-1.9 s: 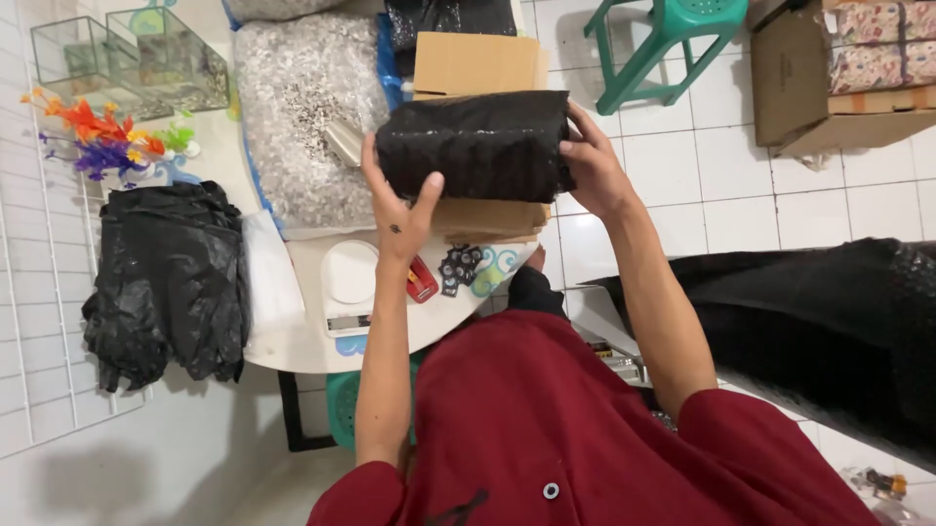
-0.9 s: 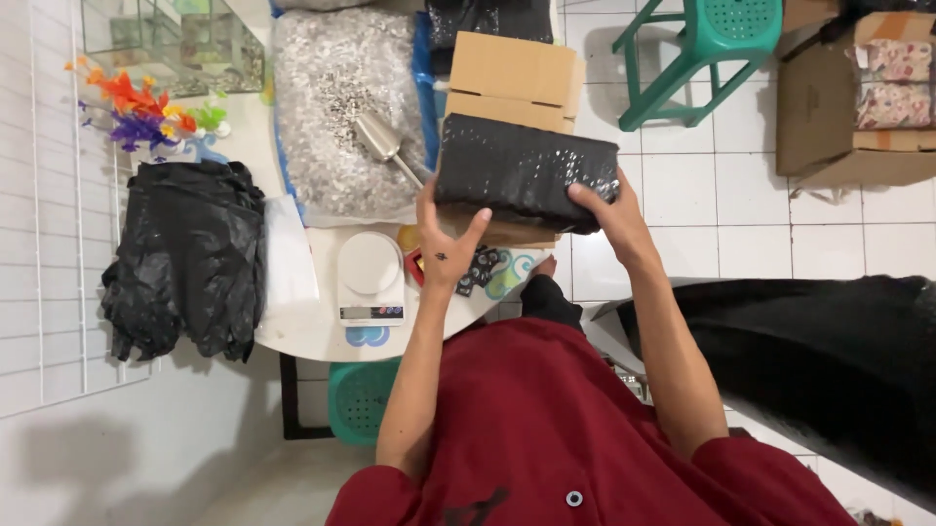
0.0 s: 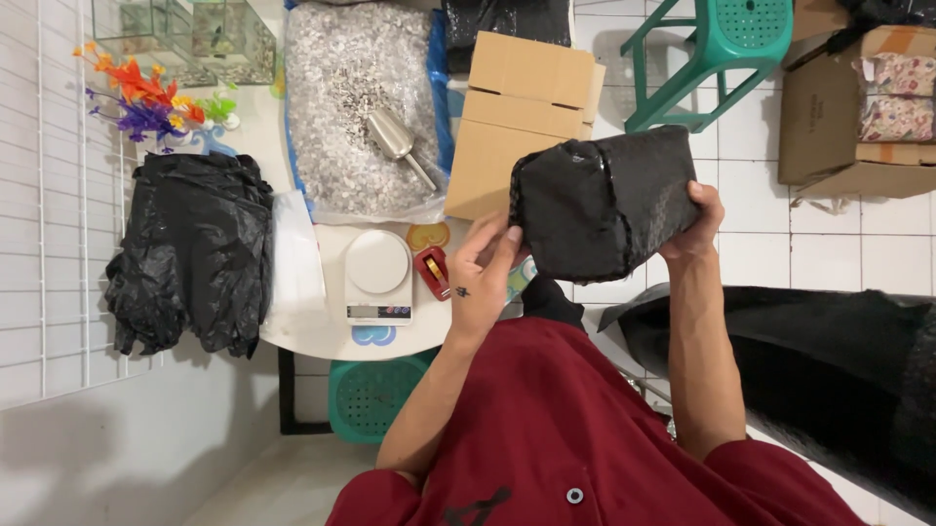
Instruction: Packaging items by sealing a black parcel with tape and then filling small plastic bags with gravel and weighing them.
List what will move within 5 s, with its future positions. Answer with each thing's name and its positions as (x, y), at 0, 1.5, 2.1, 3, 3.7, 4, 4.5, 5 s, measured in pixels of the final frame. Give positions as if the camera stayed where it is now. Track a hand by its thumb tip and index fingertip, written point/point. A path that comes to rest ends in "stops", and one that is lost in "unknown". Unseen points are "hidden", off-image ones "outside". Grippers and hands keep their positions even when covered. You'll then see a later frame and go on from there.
black plastic-wrapped parcel: (603, 202) (507, 208) (500, 216) (490, 215) (496, 207) (497, 203) (497, 205) (511, 167)
left hand: (523, 230)/(522, 211) (413, 182)/(442, 164) (405, 189)/(431, 168) (408, 194)/(432, 174) (409, 181)/(439, 159) (416, 183)/(440, 171) (422, 184)/(461, 165) (427, 171)/(449, 155)
right hand: (694, 182)/(661, 172) (641, 223)/(619, 198) (592, 226)/(603, 211) (595, 225)/(586, 209) (581, 210)/(590, 196) (595, 212)/(587, 205) (579, 220)/(582, 203) (602, 199)/(613, 191)

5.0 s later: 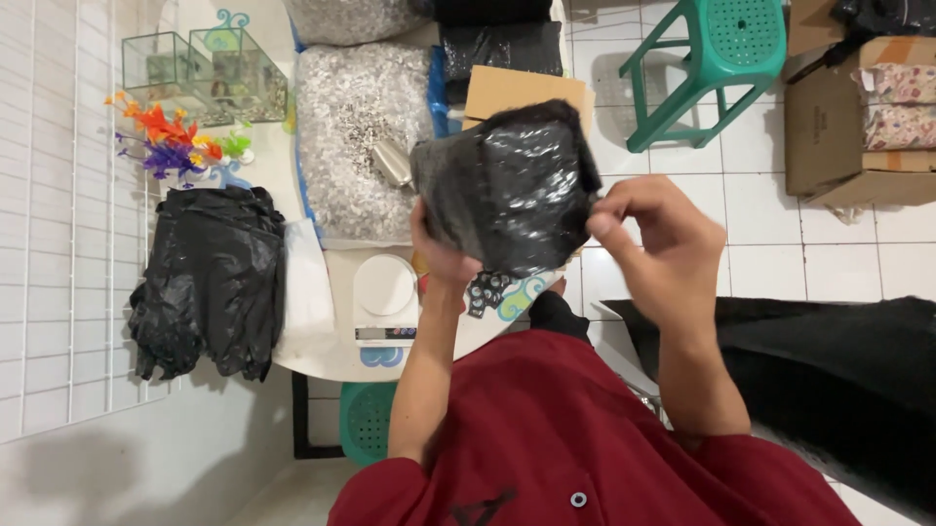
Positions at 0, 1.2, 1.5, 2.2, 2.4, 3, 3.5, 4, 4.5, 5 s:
black plastic-wrapped parcel: (505, 187) (483, 169) (483, 167) (481, 164) (483, 162) (481, 167) (481, 173) (482, 180) (488, 170) (486, 169)
left hand: (428, 193)/(448, 178) (406, 226)/(443, 201) (408, 230)/(433, 209) (419, 243)/(428, 205) (411, 228)/(431, 199) (418, 244)/(429, 214) (428, 253)/(424, 214) (415, 242)/(411, 208) (389, 202)/(409, 174) (391, 184)/(412, 153)
right hand: (588, 214)/(598, 206) (577, 188)/(588, 181) (588, 188)/(593, 186) (579, 186)/(595, 167) (585, 180)/(592, 178) (579, 172)/(595, 167) (579, 156)/(596, 154) (604, 144)/(602, 157) (609, 133)/(611, 128) (515, 222)/(619, 118)

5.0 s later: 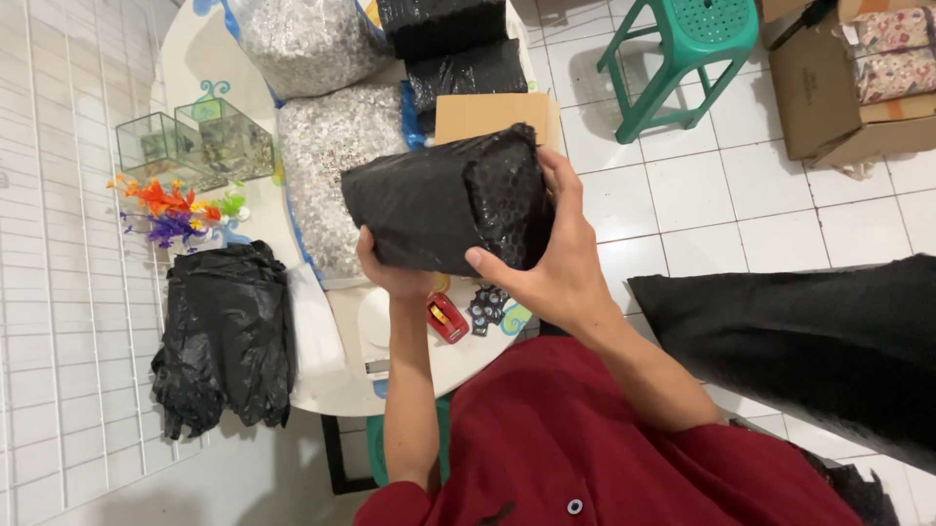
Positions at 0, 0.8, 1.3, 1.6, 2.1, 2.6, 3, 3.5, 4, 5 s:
black plastic-wrapped parcel: (446, 202) (516, 193) (523, 184) (529, 190) (531, 189) (528, 192) (533, 191) stops
left hand: (365, 227)/(382, 194) (525, 245)/(493, 157) (481, 192)/(472, 145) (497, 177)/(490, 154) (489, 143)/(475, 116) (494, 142)/(503, 141) (505, 157)/(504, 158) (503, 135)/(480, 169) (498, 139)/(496, 143) (510, 270)/(509, 131)
right hand: (468, 255)/(551, 141) (531, 258)/(541, 116) (568, 194)/(566, 113) (554, 131)/(536, 123) (524, 133)/(516, 131) (517, 140)/(521, 140) (523, 149)/(518, 141) (524, 143)/(519, 139) (519, 129)/(517, 129) (604, 228)/(585, 136)

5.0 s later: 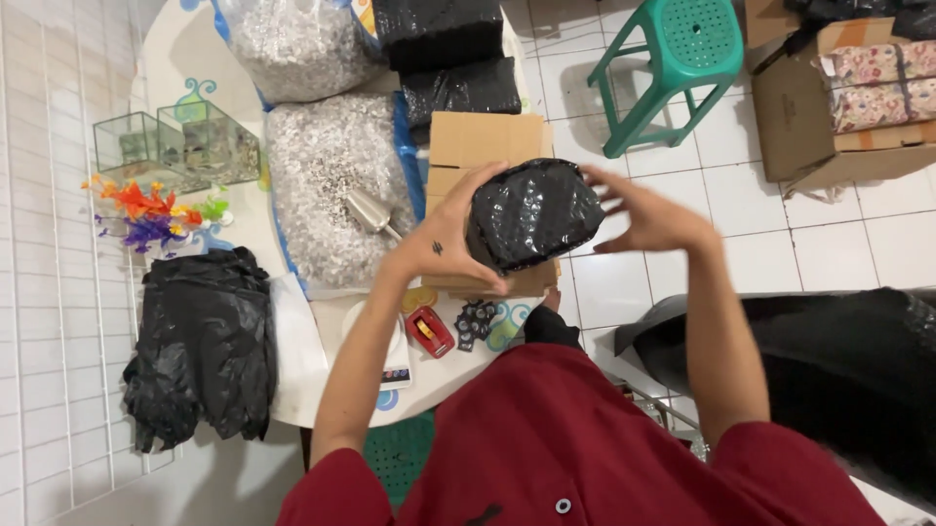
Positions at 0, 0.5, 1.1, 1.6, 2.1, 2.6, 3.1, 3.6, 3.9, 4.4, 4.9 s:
black plastic-wrapped parcel: (534, 215) (475, 159) (449, 40) (438, 49) (440, 47) (441, 48) (382, 26) (142, 21) (85, 34) (131, 62) (137, 81)
left hand: (505, 301)/(509, 161) (431, 165)/(401, 140) (392, 47)/(370, 70) (379, 75)/(379, 79) (394, 41)/(382, 77) (402, 44)/(391, 76) (331, 48)/(325, 42) (209, 208)/(216, 205) (287, 263)/(283, 255) (284, 281)/(285, 271) (288, 281)/(289, 272)
right hand: (598, 256)/(582, 165) (574, 228)/(564, 167) (499, 26)/(510, 13) (480, 42)/(496, 19) (481, 48)/(504, 41) (481, 48)/(507, 40) (443, 22)/outside outside (132, 6)/(152, 13) (177, 48)/(194, 54) (186, 74)/(201, 82)

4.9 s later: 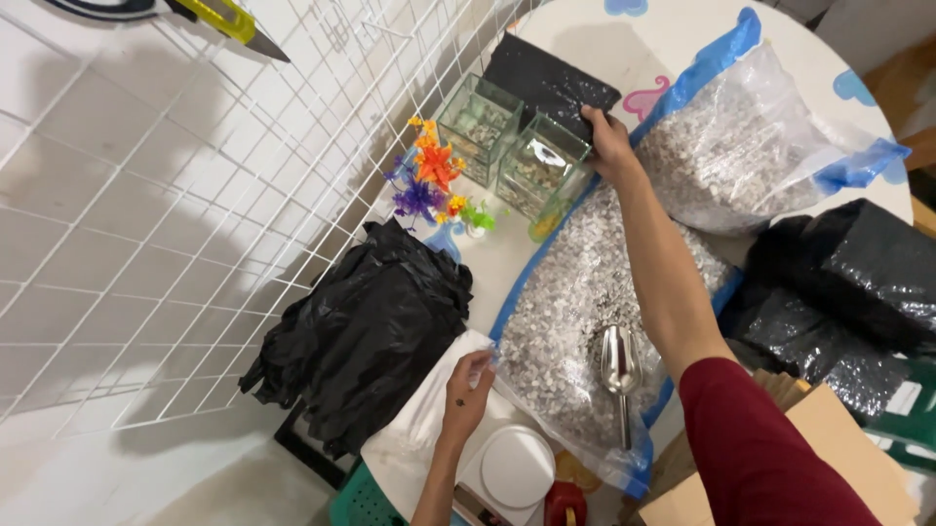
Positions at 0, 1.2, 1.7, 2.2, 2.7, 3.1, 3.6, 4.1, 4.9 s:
black plastic-wrapped parcel: (551, 88) (601, 175) (601, 175) (601, 175) hidden hidden hidden hidden hidden
stack of flattened cardboard boxes: hidden (712, 459) (719, 453) (710, 446) (736, 470) stops
left hand: (490, 367)/(493, 352) (754, 522)/(722, 474) outside/(695, 482) outside/(710, 491) (596, 475)/(600, 456) (457, 413)/(449, 382) (423, 406)/(433, 388) (378, 482)/(391, 439) (375, 472)/(376, 470)
right hand: (585, 107)/(580, 114) outside outside outside outside outside outside/(421, 524) (389, 490)/(392, 477) (384, 474)/(386, 477)

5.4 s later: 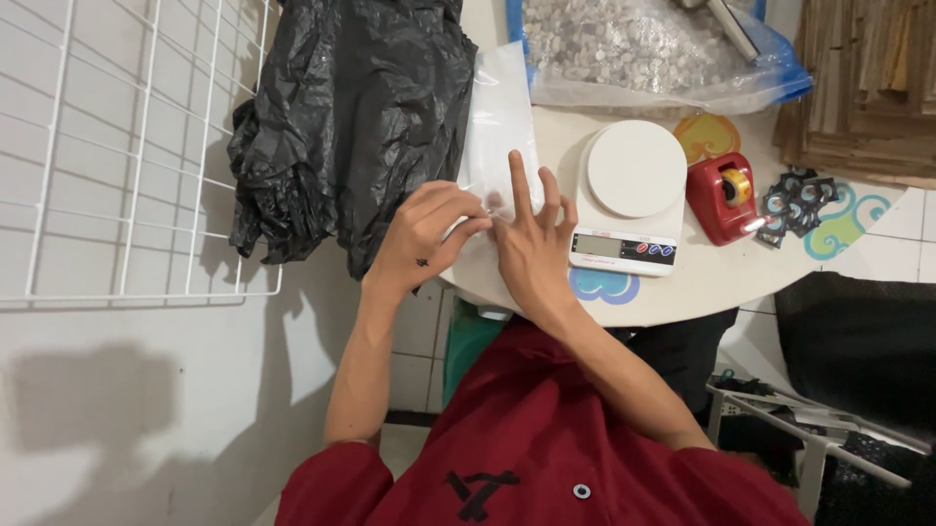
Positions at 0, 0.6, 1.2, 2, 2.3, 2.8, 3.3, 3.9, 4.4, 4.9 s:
small clear plastic bag: hidden hidden hidden hidden hidden (497, 202) (495, 261) (635, 236) (664, 254) (790, 345)
left hand: (491, 220)/(491, 222) (477, 204)/(473, 207) (487, 222)/(482, 221) (491, 234)/(491, 229) (489, 232)/(488, 227) (487, 222)/(479, 215) (468, 205)/(477, 188) (582, 211)/(576, 159) (612, 199)/(600, 152) (744, 332)/(737, 324)
right hand: (496, 220)/(496, 201) (499, 267)/(505, 262) (495, 296)/(475, 275) (469, 257)/(464, 225) (459, 227)/(458, 183) (464, 234)/(452, 203) (499, 308)/(468, 286) (773, 235)/(733, 225) (740, 284)/(748, 264) (845, 403)/(799, 373)

